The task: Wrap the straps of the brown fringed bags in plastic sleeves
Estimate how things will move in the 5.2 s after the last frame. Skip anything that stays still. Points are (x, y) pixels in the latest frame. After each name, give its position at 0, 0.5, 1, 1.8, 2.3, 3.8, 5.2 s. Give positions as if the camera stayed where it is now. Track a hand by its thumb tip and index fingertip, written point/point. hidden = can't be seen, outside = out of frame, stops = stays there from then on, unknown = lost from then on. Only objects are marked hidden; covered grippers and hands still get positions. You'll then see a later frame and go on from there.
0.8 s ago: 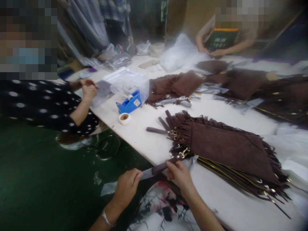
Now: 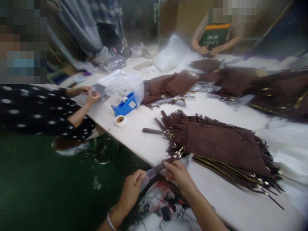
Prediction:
clear plastic sleeve: (135, 185) (144, 194) (150, 181) (171, 173) (175, 171) (180, 172) (175, 181)
left hand: (146, 174)/(149, 177) (156, 178)/(159, 177) (159, 171)/(158, 176) (179, 158)/(180, 161) (184, 157)/(182, 154) (182, 161)/(178, 162) (182, 166)/(179, 167)
right hand: (165, 162)/(163, 162) (166, 164)/(164, 165) (180, 155)/(175, 159) (186, 164)/(181, 164) (185, 161)/(180, 166) (187, 165)/(184, 165) (182, 172)/(176, 164)

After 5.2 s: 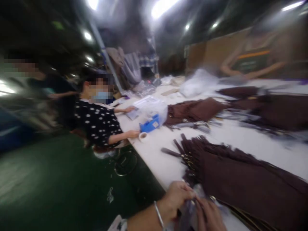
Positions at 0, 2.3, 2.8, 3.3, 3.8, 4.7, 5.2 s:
brown fringed bag with wrist strap: (248, 183) hidden hidden (242, 186) (239, 183) stops
clear plastic sleeve: (189, 212) hidden hidden (180, 222) (175, 214) (177, 216) (179, 217)

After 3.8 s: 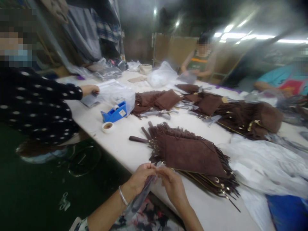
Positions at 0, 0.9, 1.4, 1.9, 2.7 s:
clear plastic sleeve: (142, 194) (145, 195) (146, 195) (149, 195) (159, 188)
right hand: (163, 176)/(156, 173) (164, 176)/(161, 165) (162, 175)/(164, 167) (163, 176)/(165, 173) (163, 170)/(160, 181)

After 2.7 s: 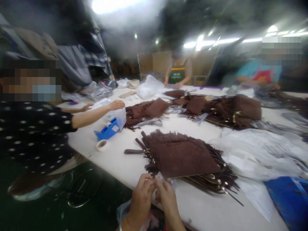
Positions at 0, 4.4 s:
brown fringed bag with wrist strap: (180, 158) outside
left hand: (155, 184)/(159, 186) (170, 177)/(170, 179)
right hand: (157, 177)/(156, 189) outside

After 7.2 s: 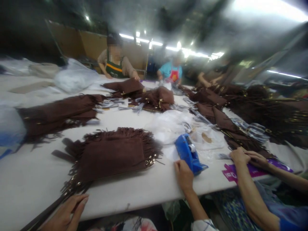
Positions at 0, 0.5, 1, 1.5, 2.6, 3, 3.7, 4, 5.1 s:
clear plastic sleeve: (172, 166) (152, 183) (112, 208) (90, 218) outside outside (55, 219) (59, 205) (55, 223)
right hand: (176, 163)/(177, 165) (160, 181)/(162, 184) (120, 192)/(128, 199) (98, 199)/(103, 204) (86, 216)/(87, 219) (79, 212)/(83, 213) (86, 183)/(92, 186) (74, 190)/(82, 186) (57, 199)/(68, 195)

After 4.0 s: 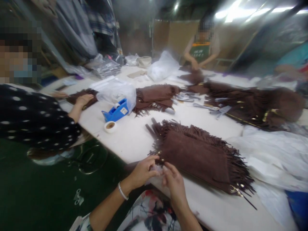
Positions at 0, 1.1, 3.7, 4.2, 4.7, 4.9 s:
brown fringed bag with wrist strap: (197, 154) (191, 154) hidden hidden (199, 155) (193, 160)
clear plastic sleeve: (156, 172) (151, 182) hidden hidden (154, 185) (146, 190)
left hand: (157, 175)/(154, 173) (154, 182)/(151, 185) unknown
right hand: (166, 168)/(165, 166) (155, 166)/(157, 166) unknown

